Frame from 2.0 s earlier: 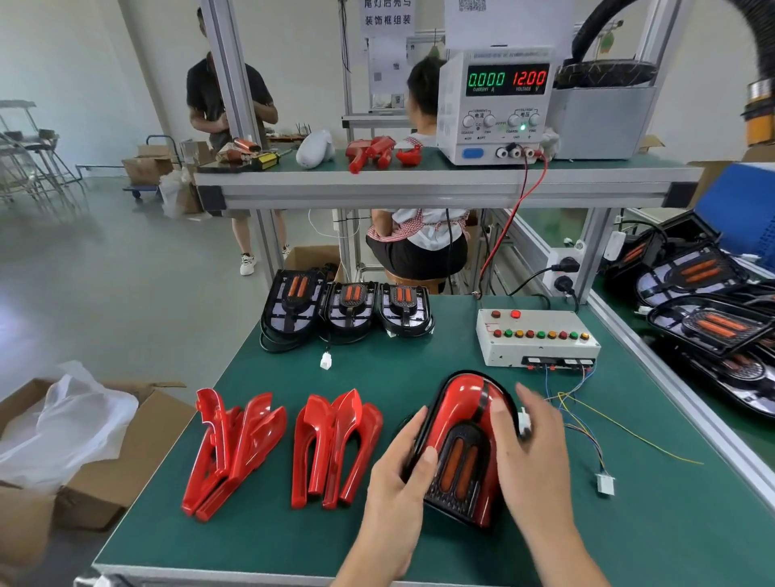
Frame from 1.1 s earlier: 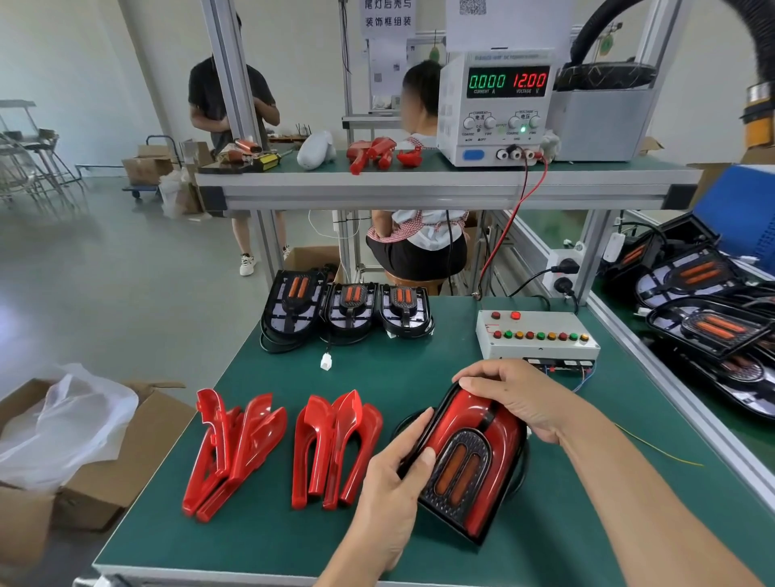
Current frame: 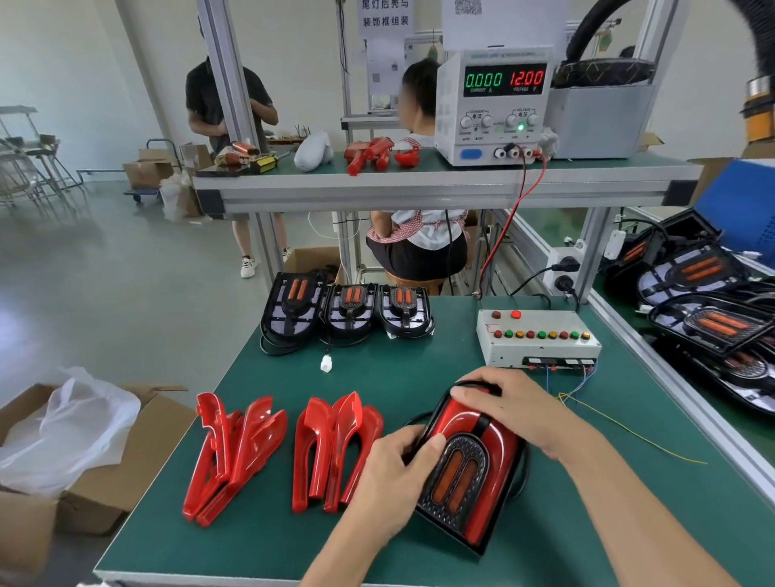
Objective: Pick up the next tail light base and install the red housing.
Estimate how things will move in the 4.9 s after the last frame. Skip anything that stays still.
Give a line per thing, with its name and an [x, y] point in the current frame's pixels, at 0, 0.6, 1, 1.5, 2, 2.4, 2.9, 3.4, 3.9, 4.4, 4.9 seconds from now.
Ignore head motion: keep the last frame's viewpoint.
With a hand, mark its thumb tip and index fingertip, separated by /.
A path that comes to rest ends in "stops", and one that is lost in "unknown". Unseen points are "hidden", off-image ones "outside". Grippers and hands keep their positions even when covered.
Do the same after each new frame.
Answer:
red and black tail light with cable: [467, 467] [471, 468] [471, 468] [467, 469] [467, 469] [472, 459] [473, 459] [472, 464] [435, 426] [446, 436] [470, 443]
left hand: [441, 433]/[451, 436] [443, 437]/[445, 434] [441, 436]/[448, 443] [439, 437]/[445, 445] [438, 436]/[446, 444] [430, 449]/[433, 440] [415, 456]/[428, 446] [408, 466]/[423, 450] [388, 462]/[407, 455] [407, 477]/[414, 476] [443, 474]/[429, 472]
right hand: [449, 390]/[450, 388] [434, 424]/[450, 393] [471, 386]/[461, 402] [468, 388]/[459, 401] [468, 387]/[460, 403] [483, 386]/[479, 400] [489, 385]/[482, 401] [492, 391]/[482, 407] [573, 436]/[567, 459] [530, 432]/[527, 427] [589, 471]/[581, 479]

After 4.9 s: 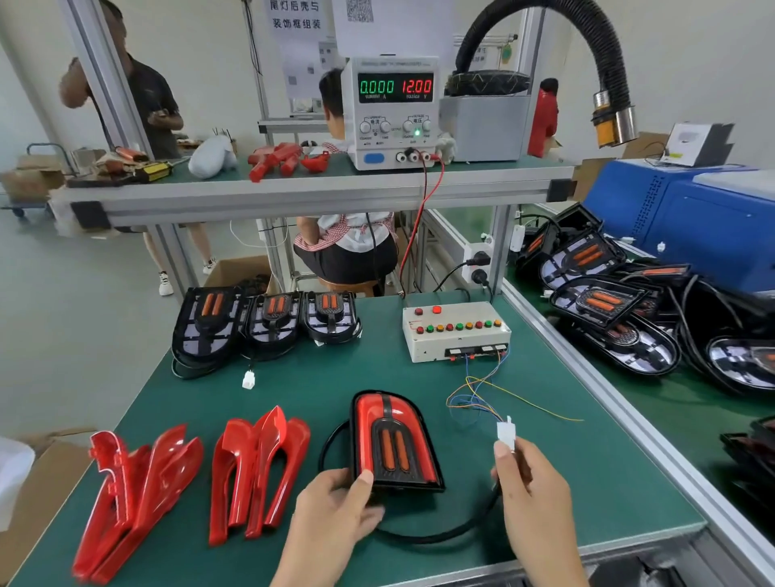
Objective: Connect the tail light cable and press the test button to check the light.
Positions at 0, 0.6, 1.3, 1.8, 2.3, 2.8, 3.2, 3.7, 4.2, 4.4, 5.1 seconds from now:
red and black tail light with cable: [395, 441] [390, 438] [390, 438] [390, 438] [390, 438] [390, 438] [390, 438] [391, 442] [409, 417] [432, 404] [461, 396]
colored test wires with white connector: [507, 445] [505, 436] [502, 430] [505, 429] [506, 432] [509, 437] [494, 440] [492, 447] [493, 447] hidden hidden
left hand: [367, 476]/[356, 476] [515, 439]/[497, 452] [509, 428]/[504, 428] [508, 430]/[506, 429] [511, 433]/[518, 438] [516, 441]/[520, 442] [477, 411]/[485, 447] [362, 419]/[336, 427] [383, 416]/[385, 416] [408, 403]/[410, 396] [394, 357]/[404, 351]
right hand: [497, 449]/[491, 457] [531, 454]/[515, 465] [507, 453]/[497, 461] [505, 449]/[495, 476] [498, 438]/[480, 466] [503, 439]/[484, 466] [493, 445]/[486, 484] [470, 454]/[468, 471] [440, 452]/[439, 479] [459, 448]/[452, 456] [486, 444]/[477, 440]

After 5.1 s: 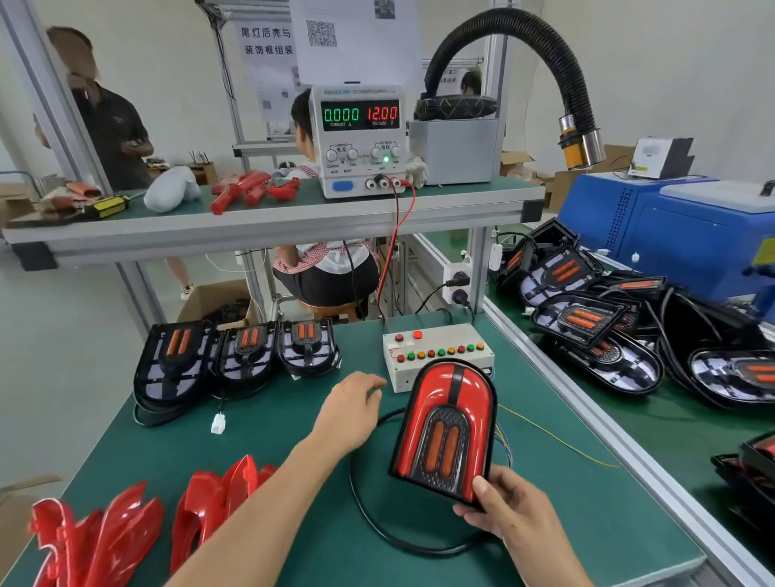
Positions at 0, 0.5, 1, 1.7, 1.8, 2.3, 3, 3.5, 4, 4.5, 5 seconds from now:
red and black tail light with cable: [444, 431] [450, 427] [457, 423] stops
left hand: [373, 391]/[383, 383] [395, 376]/[407, 353] [392, 385]/[410, 358] [411, 387]/[420, 347] [410, 385]/[419, 348] [406, 386]/[417, 348] [414, 384]/[419, 351] [441, 379]/[461, 340] [453, 378]/[469, 342] [443, 375]/[468, 341] [453, 381]/[471, 344]
right hand: [473, 485]/[464, 479] [473, 478]/[465, 475] [476, 475]/[468, 473] [477, 473]/[469, 471] [479, 473]/[469, 471] [479, 474]/[469, 470] [480, 476]/[471, 472] [477, 479]/[468, 480] [478, 474]/[469, 474] [483, 469]/[471, 467] [484, 469]/[472, 467]

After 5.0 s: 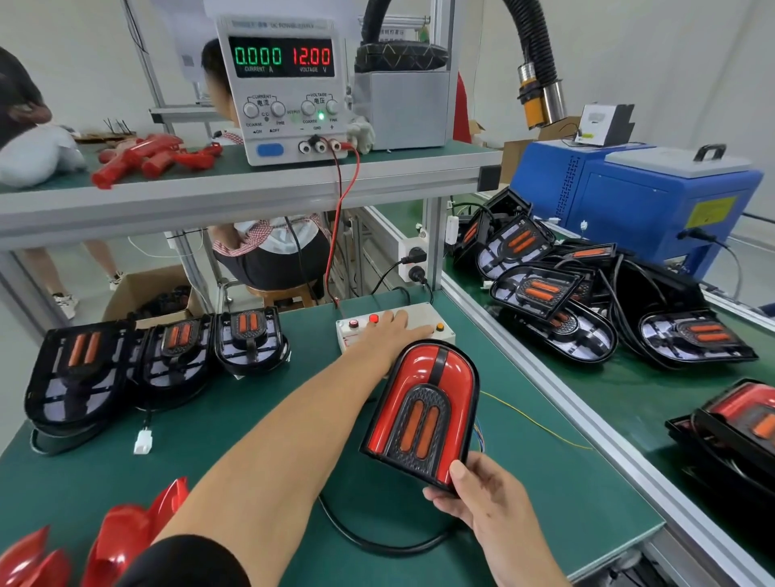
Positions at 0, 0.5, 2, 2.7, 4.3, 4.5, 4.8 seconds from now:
red and black tail light with cable: [421, 414] [424, 413] [407, 403] stops
left hand: [413, 366]/[430, 325] [391, 328]/[410, 366] [379, 342]/[400, 377] [422, 310]/[416, 326] [432, 296]/[431, 330] [429, 292]/[434, 330] [381, 285]/[398, 315]
right hand: [450, 467]/[437, 464] [452, 462]/[437, 457] [444, 442]/[430, 446] [442, 451]/[433, 452] stops

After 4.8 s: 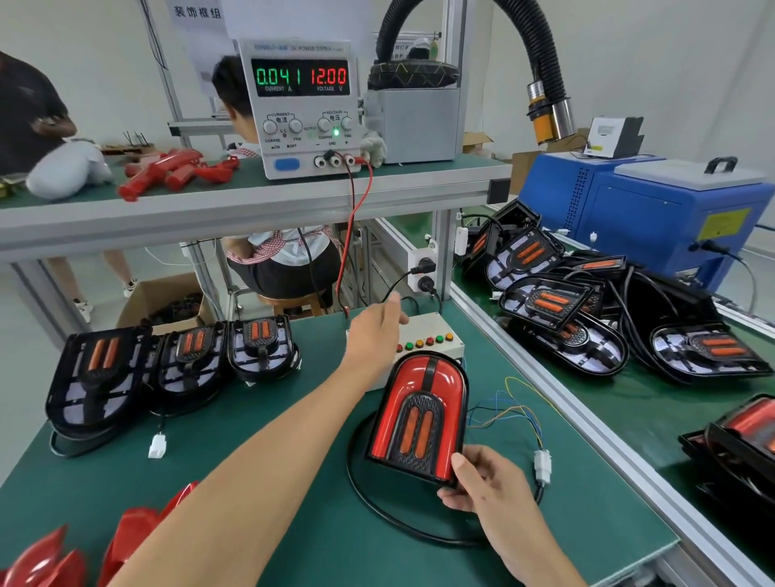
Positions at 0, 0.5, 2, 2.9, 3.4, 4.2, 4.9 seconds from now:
red and black tail light with cable: [419, 418] [407, 424] [369, 486] [369, 486] [369, 486] [371, 484] [319, 478]
colored test wires with white connector: [542, 461] [542, 461] [497, 484] [509, 512] [490, 501] [507, 509] [507, 509]
left hand: [392, 295]/[408, 325] [370, 378]/[400, 411] [487, 476]/[515, 504] [507, 498]/[534, 533] [492, 491]/[514, 526] [324, 471]/[303, 488] [284, 478]/[285, 508]
right hand: [454, 460]/[444, 462] [446, 466]/[432, 468] [479, 505]/[496, 519] [495, 517]/[504, 521] [485, 530]/[502, 559] [486, 502]/[500, 511] [421, 517]/[399, 468]

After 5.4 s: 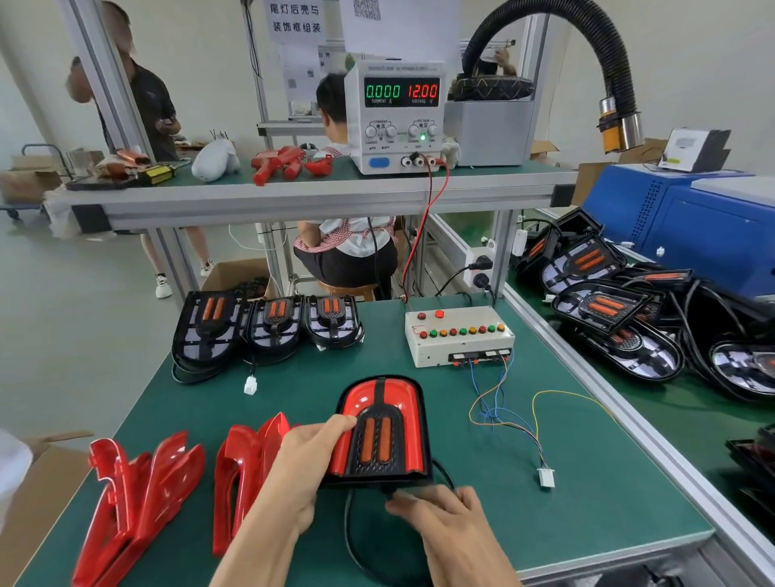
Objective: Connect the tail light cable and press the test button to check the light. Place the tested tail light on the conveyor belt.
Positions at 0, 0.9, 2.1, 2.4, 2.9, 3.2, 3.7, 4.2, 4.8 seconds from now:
red and black tail light with cable: [379, 432] [391, 445] [705, 436] outside outside outside outside outside outside
left hand: [355, 417]/[369, 444] [370, 444]/[375, 446] [668, 412]/[685, 427] outside outside outside outside outside [710, 468]/[719, 488]
right hand: [408, 524]/[390, 510] [451, 510]/[428, 524] outside/[742, 495] outside outside outside outside outside [750, 508]/[741, 494]

